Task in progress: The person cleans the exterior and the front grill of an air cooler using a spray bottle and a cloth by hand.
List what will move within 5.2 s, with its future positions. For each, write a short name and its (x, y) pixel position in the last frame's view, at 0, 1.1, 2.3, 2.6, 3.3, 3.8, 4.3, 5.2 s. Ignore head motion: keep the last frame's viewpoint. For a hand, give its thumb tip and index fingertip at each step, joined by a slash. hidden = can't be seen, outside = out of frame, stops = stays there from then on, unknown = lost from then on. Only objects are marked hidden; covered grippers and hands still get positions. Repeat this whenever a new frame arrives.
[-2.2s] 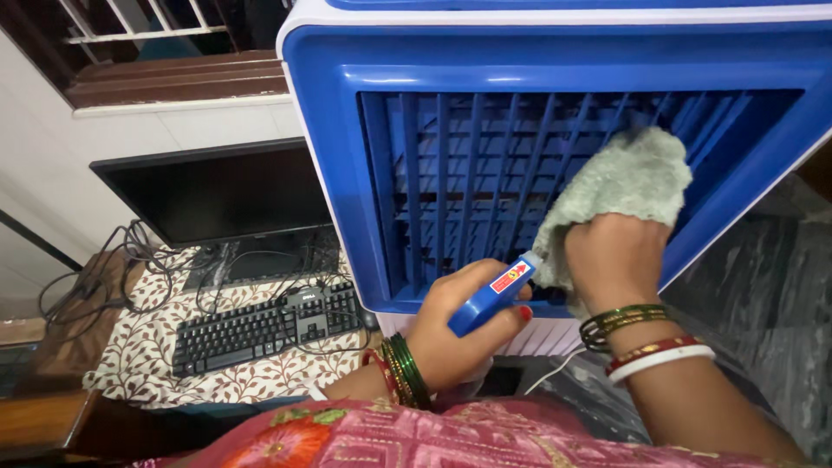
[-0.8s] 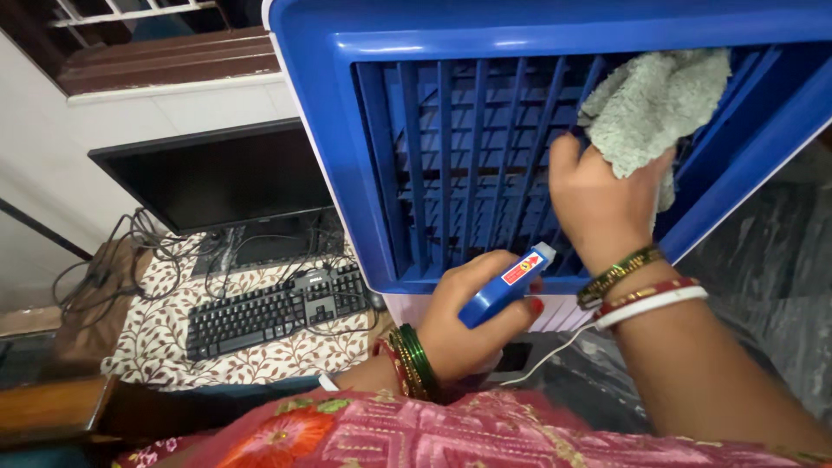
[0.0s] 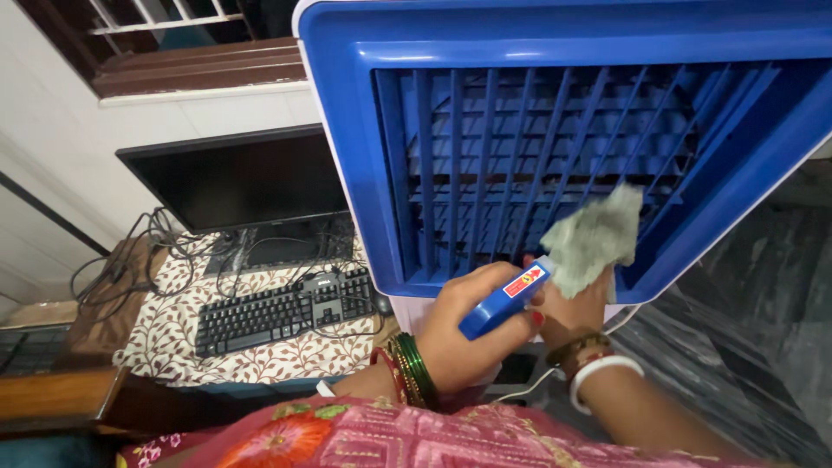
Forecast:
pale green cloth: (593, 239) (574, 283) (587, 214) (631, 123) (566, 264) (565, 253) (562, 280) (647, 275)
clear spray bottle with blue trigger head: (497, 316) (493, 311) (491, 306) (494, 311) (480, 317) (474, 320) (481, 322) (565, 311)
left hand: (534, 322)/(534, 299) (528, 316)/(528, 294) (532, 309)/(530, 291) (532, 311)/(529, 289) (515, 315)/(517, 293) (511, 320)/(513, 299) (514, 321)/(517, 298) (608, 287)/(632, 268)
right hand: (524, 270)/(545, 247) (528, 298)/(534, 289) (520, 236)/(537, 211) (543, 153)/(560, 157) (511, 294)/(512, 278) (503, 267)/(516, 270) (511, 313)/(518, 318) (647, 216)/(628, 248)

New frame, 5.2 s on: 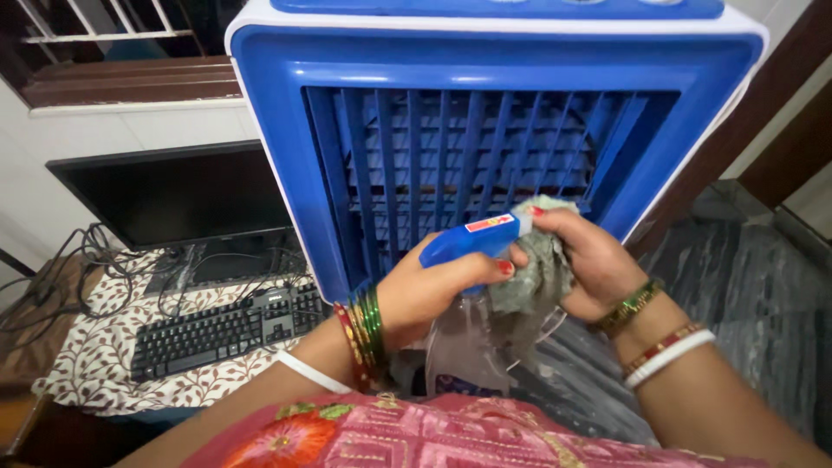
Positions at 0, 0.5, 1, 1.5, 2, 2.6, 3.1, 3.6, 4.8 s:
pale green cloth: (536, 263) (484, 215) (546, 274) (563, 279) (573, 336) (503, 239) (554, 200) (536, 241) (525, 236)
clear spray bottle with blue trigger head: (468, 292) (514, 286) (625, 283) (658, 288) (660, 292) (637, 299) (679, 297) (685, 300) (694, 311)
left hand: (499, 270)/(520, 255) (565, 270)/(494, 213) (511, 253)/(533, 248) (521, 235)/(516, 216) (552, 264)/(568, 222) (482, 193)/(476, 183) (538, 137)/(524, 121) (524, 222)/(509, 214) (514, 224)/(501, 213)
right hand: (534, 215)/(520, 241) (519, 338)/(514, 264) (625, 284)/(607, 224) (656, 289)/(630, 216) (658, 296)/(603, 233) (623, 292)/(607, 230) (661, 287)/(648, 231) (670, 297)/(651, 236) (674, 302)/(657, 251)

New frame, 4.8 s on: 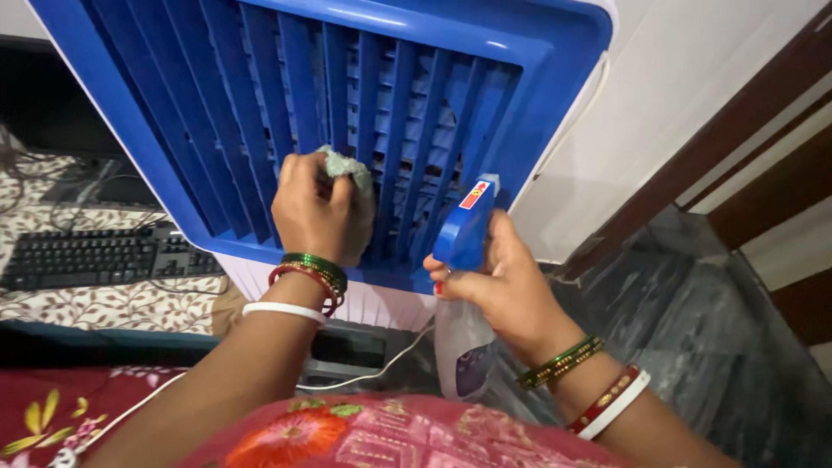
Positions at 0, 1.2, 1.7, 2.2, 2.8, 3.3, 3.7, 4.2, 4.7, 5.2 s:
pale green cloth: (351, 192) (360, 216) (352, 245) (304, 196) (296, 160) (287, 102) (330, 152) (318, 180) (311, 143) (305, 184)
clear spray bottle with blue trigger head: (464, 289) (453, 288) (444, 292) (423, 270) (389, 244) (388, 242) (399, 244) (407, 258) (416, 259) (420, 260)
left hand: (340, 178)/(327, 163) (346, 203)/(336, 187) (342, 234)/(334, 223) (268, 143)/(266, 124) (253, 113)/(263, 95) (279, 67)/(261, 34) (301, 50)/(292, 52) (309, 135)/(301, 144) (302, 93)/(284, 103) (303, 180)/(287, 176)
right hand: (444, 276)/(451, 224) (435, 289)/(436, 237) (424, 290)/(428, 235) (404, 258)/(414, 199) (373, 223)/(392, 167) (368, 225)/(389, 168) (378, 229)/(399, 169) (387, 244)/(402, 180) (397, 242)/(407, 182) (402, 245)/(409, 186)

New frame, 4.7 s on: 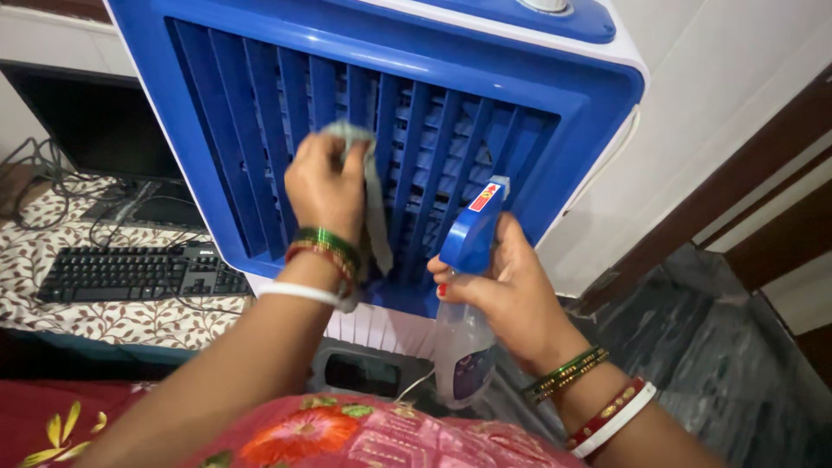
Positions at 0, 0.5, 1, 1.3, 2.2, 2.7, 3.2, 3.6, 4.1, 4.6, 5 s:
pale green cloth: (365, 182) (355, 218) (379, 254) (368, 252) (339, 269) (327, 195) (336, 176) (336, 235) (339, 165) (331, 234) (338, 256)
clear spray bottle with blue trigger head: (465, 294) (469, 295) (471, 293) (473, 293) (454, 298) (420, 280) (409, 270) (404, 262) (398, 263) (402, 272) (400, 272)
left hand: (361, 138)/(345, 147) (352, 214)/(339, 210) (359, 199)/(348, 200) (360, 218)/(354, 216) (350, 274)/(344, 270) (299, 120)/(293, 122) (326, 84)/(313, 97) (329, 176)/(317, 182) (326, 88)/(319, 93) (332, 191)/(319, 184) (328, 210)/(322, 206)
right hand: (449, 277)/(458, 221) (452, 280)/(458, 224) (454, 275)/(461, 224) (458, 276)/(465, 224) (439, 282)/(447, 224) (408, 260)/(428, 206) (391, 251)/(416, 195) (385, 246)/(410, 194) (378, 245)/(405, 193) (387, 254)/(412, 209) (387, 254)/(412, 212)

